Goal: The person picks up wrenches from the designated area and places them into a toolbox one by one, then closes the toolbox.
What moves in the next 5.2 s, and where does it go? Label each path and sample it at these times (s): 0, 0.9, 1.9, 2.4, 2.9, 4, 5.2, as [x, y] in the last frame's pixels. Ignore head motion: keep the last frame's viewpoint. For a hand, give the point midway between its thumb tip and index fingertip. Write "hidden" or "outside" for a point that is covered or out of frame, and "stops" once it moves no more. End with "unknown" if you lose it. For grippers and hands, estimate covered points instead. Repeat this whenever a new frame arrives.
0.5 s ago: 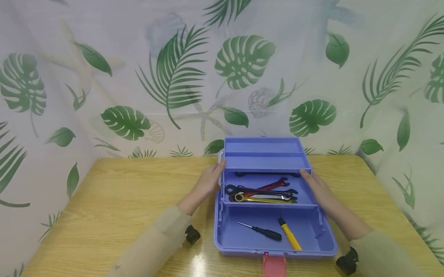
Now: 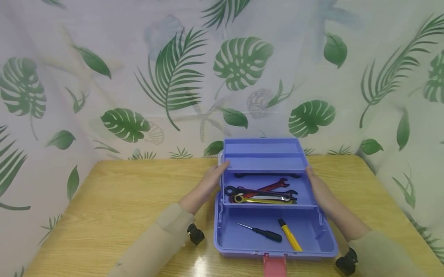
purple toolbox with white lid and pink handle: [271, 199] [272, 200] [273, 198] [274, 199] [276, 208] [276, 218] [275, 219]
left hand: [235, 163] [234, 159] [228, 155] [226, 161] [228, 176] [231, 217] [232, 222]
right hand: [307, 164] [309, 163] [315, 155] [325, 164] [331, 180] [324, 216] [322, 222]

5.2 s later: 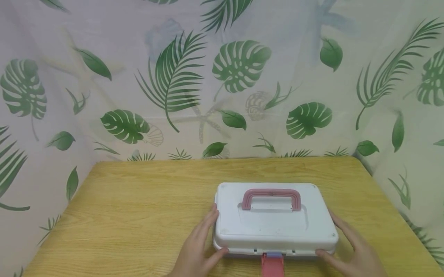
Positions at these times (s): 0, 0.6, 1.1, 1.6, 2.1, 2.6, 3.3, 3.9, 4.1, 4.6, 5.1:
left hand: [231, 222] [245, 228] [266, 233] [275, 237] [275, 236] [275, 236] [275, 235] [274, 232] [274, 232] stops
right hand: [319, 221] [314, 226] [297, 235] [291, 236] [285, 235] stops

